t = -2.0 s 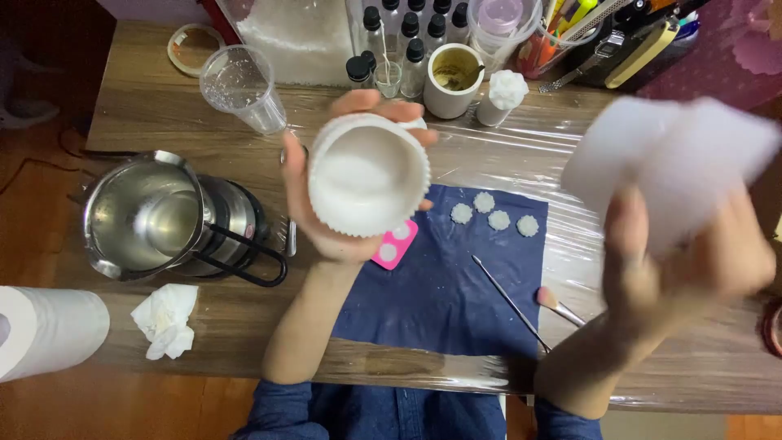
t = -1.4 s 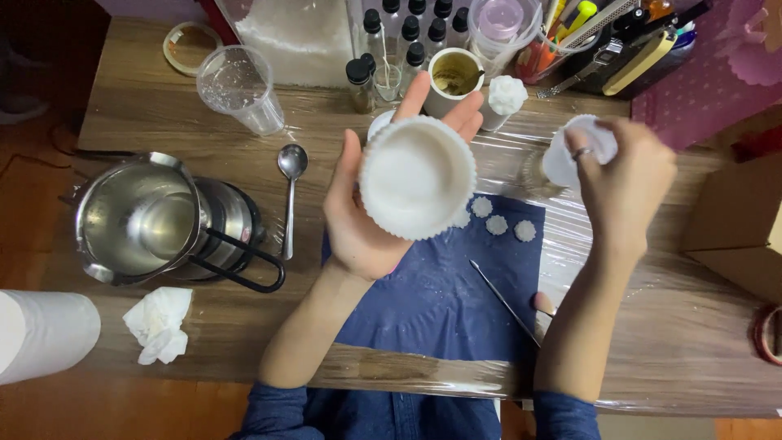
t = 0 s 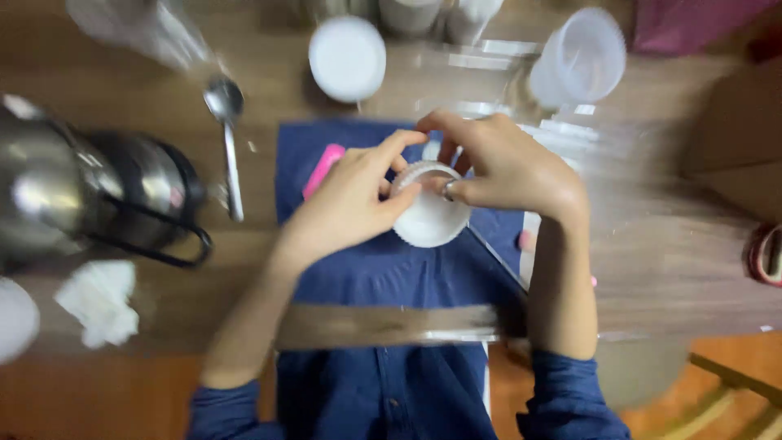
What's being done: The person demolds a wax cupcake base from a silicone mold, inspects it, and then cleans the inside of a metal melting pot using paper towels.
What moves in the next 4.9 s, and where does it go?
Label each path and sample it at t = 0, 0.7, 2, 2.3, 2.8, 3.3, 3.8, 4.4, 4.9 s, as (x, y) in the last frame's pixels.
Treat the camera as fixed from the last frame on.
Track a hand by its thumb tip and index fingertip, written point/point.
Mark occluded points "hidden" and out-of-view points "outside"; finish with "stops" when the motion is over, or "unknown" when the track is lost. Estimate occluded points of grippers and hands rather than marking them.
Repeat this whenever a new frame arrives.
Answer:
white fluted wax cupcake base: (430, 204) (409, 235) (407, 232) (406, 233) (410, 235) (411, 235) (414, 235) (419, 233) (423, 237)
left hand: (418, 189)/(430, 144) (405, 280)/(414, 253) (395, 225)/(386, 228) (379, 215)/(366, 220) (434, 286)/(396, 185) (380, 233)/(387, 178) (373, 227)/(382, 168) (452, 269)/(410, 187) (451, 270)/(436, 200)
right hand: (443, 189)/(418, 139) (426, 281)/(422, 253) (407, 289)/(412, 251) (409, 291)/(419, 253) (443, 265)/(442, 239) (448, 214)/(422, 192) (456, 196)/(420, 179) (513, 173)/(467, 169) (500, 167)/(460, 172)

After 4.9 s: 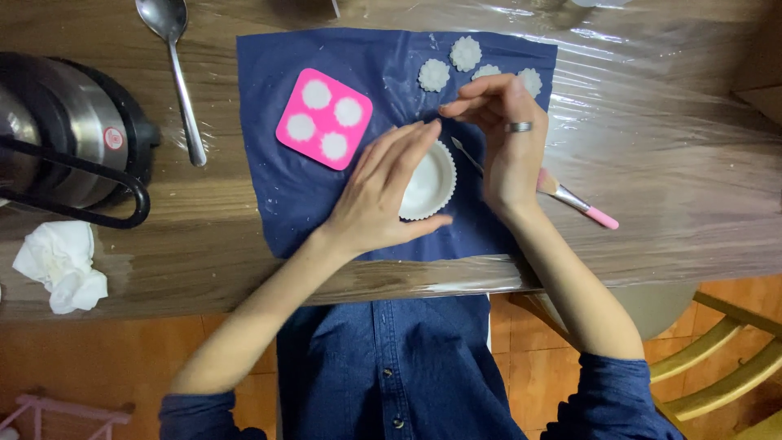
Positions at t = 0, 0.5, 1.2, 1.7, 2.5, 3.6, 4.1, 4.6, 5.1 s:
white fluted wax cupcake base: (419, 180) (419, 177) (417, 178) (415, 179) (403, 172) stops
left hand: (452, 217)/(434, 132) (447, 206)/(423, 128) (397, 190)/(389, 138) (378, 172)/(390, 131) (391, 173)/(365, 144) (424, 227)/(411, 119) (428, 221)/(409, 115) (423, 215)/(407, 115) (433, 208)/(404, 113)
right hand: (517, 84)/(465, 94) (511, 90)/(471, 100) (450, 179)/(436, 122) (461, 166)/(450, 161) (428, 175)/(438, 130) (422, 133)/(441, 128) (422, 141)/(453, 129) (399, 183)/(448, 131) (391, 195)/(433, 137)

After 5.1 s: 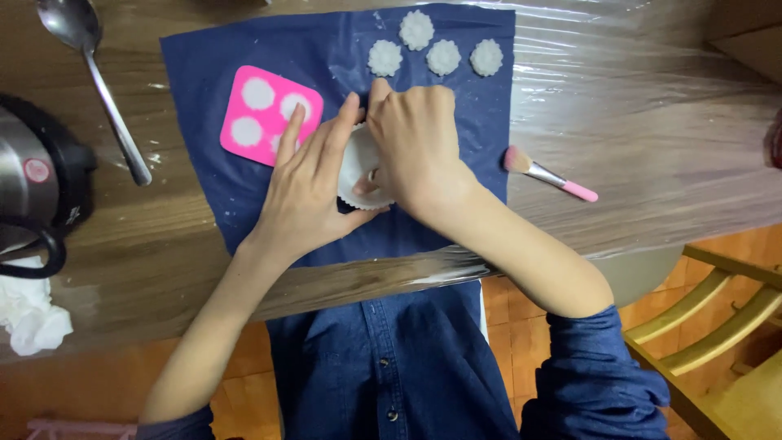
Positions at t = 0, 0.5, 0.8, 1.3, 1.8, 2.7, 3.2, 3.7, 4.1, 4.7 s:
white fluted wax cupcake base: (367, 167) (367, 169) (371, 168) (380, 170) (388, 164) (399, 165) (399, 165) (389, 165) (388, 164) (300, 117)
left hand: (400, 201)/(352, 104) (399, 206)/(348, 104) (405, 215)/(353, 107) (424, 193)/(373, 102) (419, 170)/(410, 124) (428, 161)/(422, 152) (430, 161)/(420, 149) (427, 180)/(415, 119) (415, 185)/(409, 119) (252, 112)/(283, 31)
right hand: (360, 188)/(395, 123) (348, 180)/(392, 110) (379, 162)/(401, 102) (411, 134)/(403, 105) (423, 164)/(452, 106) (428, 129)/(447, 100) (421, 121)/(446, 101) (427, 106)/(448, 92) (422, 100)/(444, 89) (384, 87)/(338, 56)

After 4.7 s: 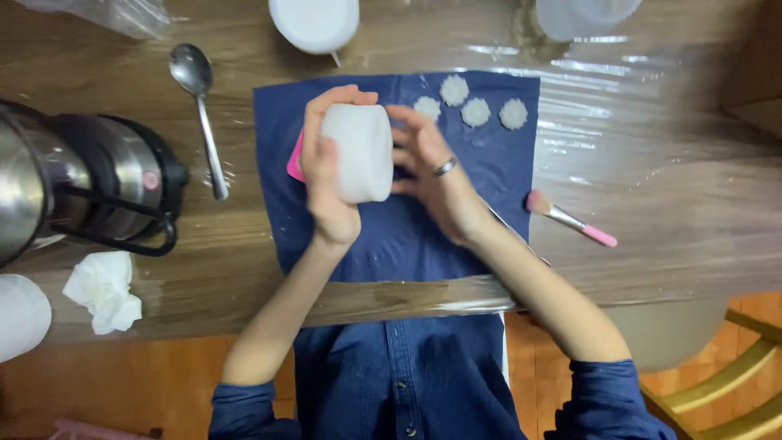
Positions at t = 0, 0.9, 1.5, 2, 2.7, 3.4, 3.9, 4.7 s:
white fluted wax cupcake base: (357, 153) (407, 176) (344, 128) (359, 139) (370, 139) (350, 145) (332, 138) (344, 154)
left hand: (325, 147)/(351, 91) (362, 164)/(404, 117) (357, 165)/(319, 75) (393, 173)/(339, 76) (411, 189)/(275, 61) (383, 196)/(290, 63) (295, 157)/(328, 63) (345, 195)/(312, 65)
right hand: (423, 135)/(388, 110) (411, 221)/(423, 135) (479, 149)/(471, 158) (418, 110)/(369, 95) (440, 98)/(354, 117) (392, 215)/(373, 84) (362, 204)/(388, 98) (404, 198)/(410, 80)

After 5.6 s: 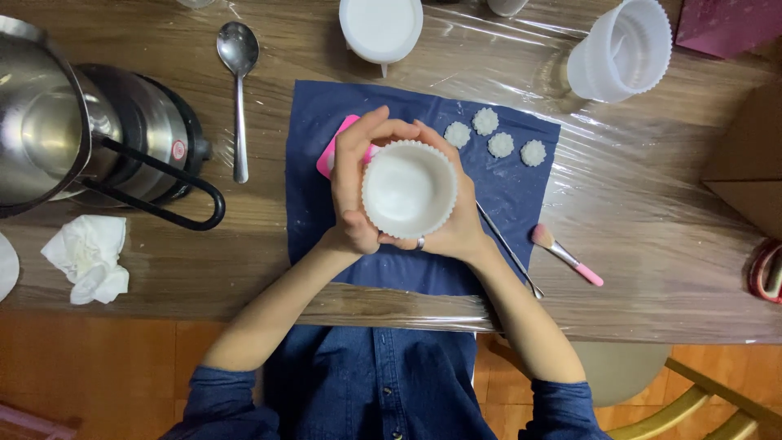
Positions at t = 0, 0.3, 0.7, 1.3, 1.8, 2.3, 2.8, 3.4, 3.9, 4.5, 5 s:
white fluted wax cupcake base: (409, 189) (410, 192) (417, 186) (432, 203) (449, 170) (417, 131) (416, 143) (428, 139) (436, 204) (424, 218) (424, 218)
round white silicone mold with cross-shaped fins: (380, 26) (380, 26) (380, 26) (380, 26) (380, 26) (380, 26) (380, 26) (380, 26) (380, 26) (380, 26) (421, 72)
left hand: (344, 232)/(383, 111) (336, 218)/(389, 104) (373, 127)/(426, 149) (386, 143)/(445, 161) (400, 126)/(431, 141) (363, 103)/(391, 111) (376, 106)/(400, 107) (412, 148)/(403, 96) (422, 255)/(426, 159) (420, 267)/(406, 187) (442, 253)/(410, 181)
right hand: (378, 241)/(426, 121) (380, 241)/(419, 132) (387, 240)/(429, 123) (450, 146)/(447, 139) (411, 189)/(461, 120) (467, 155)/(432, 145) (470, 145)/(442, 129) (478, 137)/(455, 122) (443, 229)/(449, 172) (472, 184)/(475, 151) (356, 59)/(347, 58)

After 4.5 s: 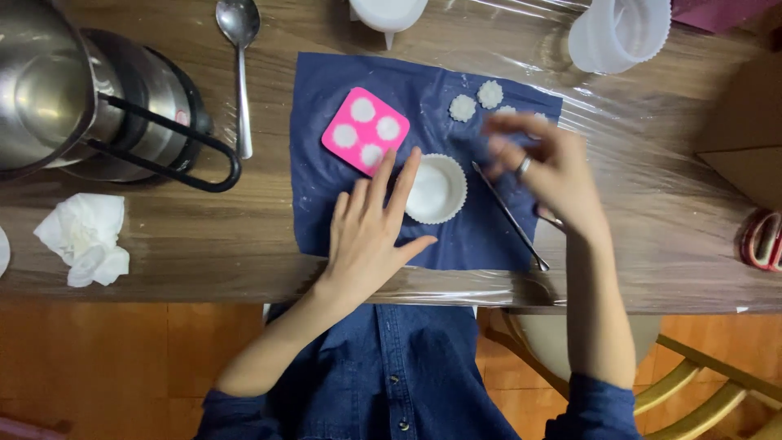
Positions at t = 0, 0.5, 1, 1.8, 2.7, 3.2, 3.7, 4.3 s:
white fluted wax cupcake base: (433, 188) (433, 188) (433, 188) (433, 188) (429, 202) (426, 209) (426, 212) (428, 216)
round white silicone mold with cross-shaped fins: (387, 12) (433, 43) (501, 87) (535, 209) (471, 205) (453, 205) stops
left hand: (430, 239)/(419, 152) (451, 224)/(421, 148) (451, 213)/(401, 130) (441, 178)/(457, 155) (434, 240)/(397, 151) (444, 224)/(406, 150) (453, 227)/(407, 150) (460, 236)/(408, 151)
right hand: (485, 147)/(485, 116) (361, 29)/(352, 28) (490, 97)/(505, 60) (485, 241)/(530, 145) (435, 235)/(462, 176) (431, 232)/(458, 177) (431, 237)/(466, 182) (437, 239)/(471, 155)

